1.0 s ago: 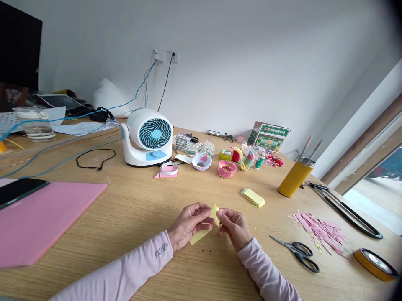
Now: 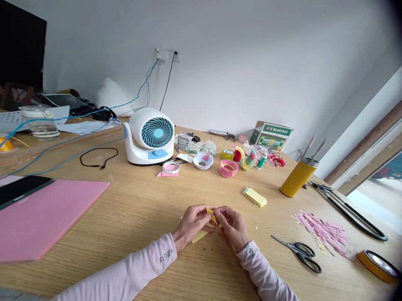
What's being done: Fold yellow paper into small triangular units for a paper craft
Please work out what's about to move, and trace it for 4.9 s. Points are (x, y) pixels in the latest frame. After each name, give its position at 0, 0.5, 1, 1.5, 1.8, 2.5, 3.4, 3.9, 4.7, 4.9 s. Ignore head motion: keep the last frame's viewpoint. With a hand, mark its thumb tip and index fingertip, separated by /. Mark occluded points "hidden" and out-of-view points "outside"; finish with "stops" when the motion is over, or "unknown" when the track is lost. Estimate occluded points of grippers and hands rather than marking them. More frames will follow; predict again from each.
folded yellow paper triangle: (212, 216) (212, 216) (213, 220) (213, 225) (217, 220) (214, 214) (213, 219) (216, 215) (215, 216) (212, 218)
left hand: (216, 215)/(218, 212) (218, 218)/(221, 213) (217, 222)/(220, 223) (216, 229)/(215, 233) (217, 221)/(215, 226) (216, 213)/(213, 216) (217, 212)/(211, 218) (216, 217)/(215, 215) (217, 213)/(216, 219) (215, 212)/(213, 220)
right hand: (216, 211)/(212, 215) (216, 216)/(212, 216) (218, 221)/(214, 218) (215, 224)/(211, 221) (221, 214)/(217, 211) (218, 215)/(210, 208) (217, 217)/(208, 211) (219, 213)/(212, 206) (218, 214)/(211, 208) (216, 217)/(207, 213)

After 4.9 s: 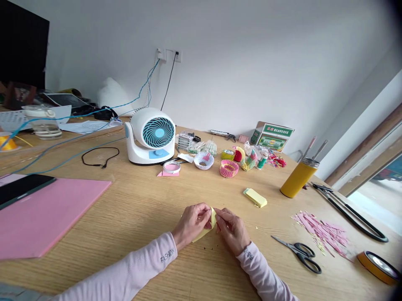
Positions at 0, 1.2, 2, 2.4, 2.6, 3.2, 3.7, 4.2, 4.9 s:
folded yellow paper triangle: (213, 217) (217, 212) (215, 216) (219, 209) (235, 198) (233, 199) stops
folded yellow paper triangle: hidden hidden hidden hidden (230, 218) (229, 217) (223, 201) stops
left hand: (215, 212)/(213, 219) (218, 217)/(214, 211) (217, 217)/(215, 219) (209, 205)/(210, 209) (204, 205)/(201, 210) (207, 221)/(202, 214) (207, 221)/(199, 215) (213, 217)/(206, 213) (212, 207)/(210, 202)
right hand: (216, 217)/(208, 213) (219, 213)/(218, 205) (218, 217)/(217, 223) (225, 209)/(224, 217) (240, 200)/(239, 204) (231, 212)/(232, 219) (237, 202)/(235, 200) (212, 225)/(210, 217) (214, 217)/(212, 219)

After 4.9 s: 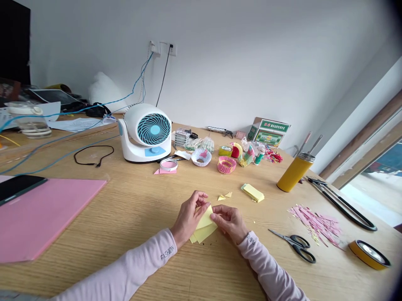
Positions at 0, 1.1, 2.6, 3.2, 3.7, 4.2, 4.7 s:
small yellow paper sheet: (205, 217) (216, 207) (212, 206) (210, 209) (210, 211) (210, 207) (216, 208)
left hand: (210, 204)/(208, 199) (211, 205)/(214, 206) (214, 206)/(212, 210) (216, 205)/(210, 210) (216, 206)/(213, 211) (212, 201)/(208, 206) (214, 206)/(210, 211)
right hand: (212, 214)/(210, 215) (226, 204)/(225, 207) (219, 205)/(218, 208) (217, 207)/(214, 212) (215, 208)/(214, 213) (214, 207)/(215, 212) (218, 203)/(219, 206)

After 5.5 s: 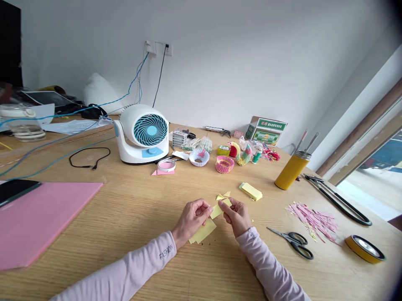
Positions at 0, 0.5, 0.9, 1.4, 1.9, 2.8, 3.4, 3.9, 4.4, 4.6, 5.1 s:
left hand: (215, 209)/(211, 215) (213, 204)/(211, 210) (212, 206)/(211, 213) (214, 204)/(211, 210) (217, 210)/(213, 208) (220, 215)/(214, 208) (218, 211)/(217, 212) (221, 215)/(217, 211) (218, 211)/(217, 213) (220, 212)/(217, 216) (216, 206)/(219, 215)
right hand: (219, 202)/(222, 207) (218, 203)/(220, 209) (214, 207)/(215, 209) (217, 207)/(214, 210) (217, 207)/(215, 201) (219, 203)/(215, 204) (219, 205)/(216, 204) (220, 205)/(217, 205) (220, 205)/(218, 208) (220, 207)/(221, 211) (223, 202)/(218, 205)

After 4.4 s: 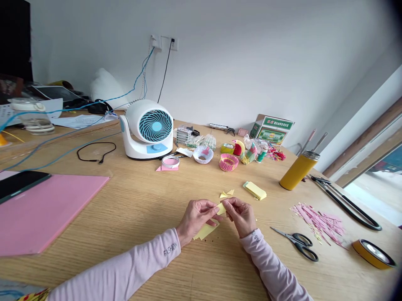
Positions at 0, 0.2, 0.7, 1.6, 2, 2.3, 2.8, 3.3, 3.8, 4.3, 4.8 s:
small yellow paper sheet: (221, 208) (222, 210) (223, 208) (223, 208) (223, 208) (221, 209) (218, 200) (213, 198) stops
left hand: (223, 209)/(221, 211) (224, 210)/(221, 214) (220, 203)/(223, 213) (220, 203)/(227, 215) (220, 203)/(225, 215) (223, 208)/(223, 214) (217, 203)/(211, 206) (216, 198)/(216, 205) (214, 197)/(211, 203) (215, 198)/(216, 203) (216, 200)/(216, 204)
right hand: (224, 202)/(222, 206) (223, 204)/(224, 209) (227, 200)/(222, 203) (225, 200)/(221, 205) (224, 201)/(220, 206) (224, 200)/(218, 205) (223, 205)/(220, 202) (225, 211)/(216, 204) (221, 210)/(217, 207) (219, 200)/(221, 205) (219, 199)/(221, 205)

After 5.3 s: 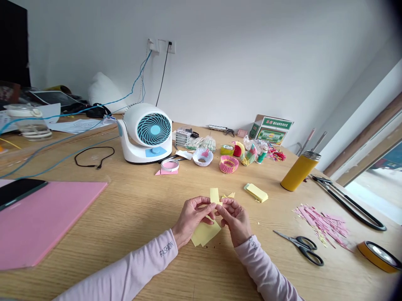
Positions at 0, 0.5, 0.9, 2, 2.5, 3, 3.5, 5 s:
small yellow paper sheet: (215, 198) (220, 205) (216, 211) (217, 215) (218, 214) (221, 216) (217, 206) (220, 205)
left hand: (217, 204)/(217, 205) (219, 207)/(218, 208) (218, 207)/(216, 212) (219, 211)/(219, 213) (219, 212)/(219, 211) (219, 210)/(220, 209) (213, 202)/(212, 201) (217, 208)/(216, 207)
right hand: (218, 206)/(221, 203) (221, 205)/(219, 203) (223, 211)/(221, 212) (221, 210)/(220, 214) (223, 210)/(220, 211) (223, 211)/(222, 211) (221, 210)/(218, 207) (219, 208)/(217, 207)

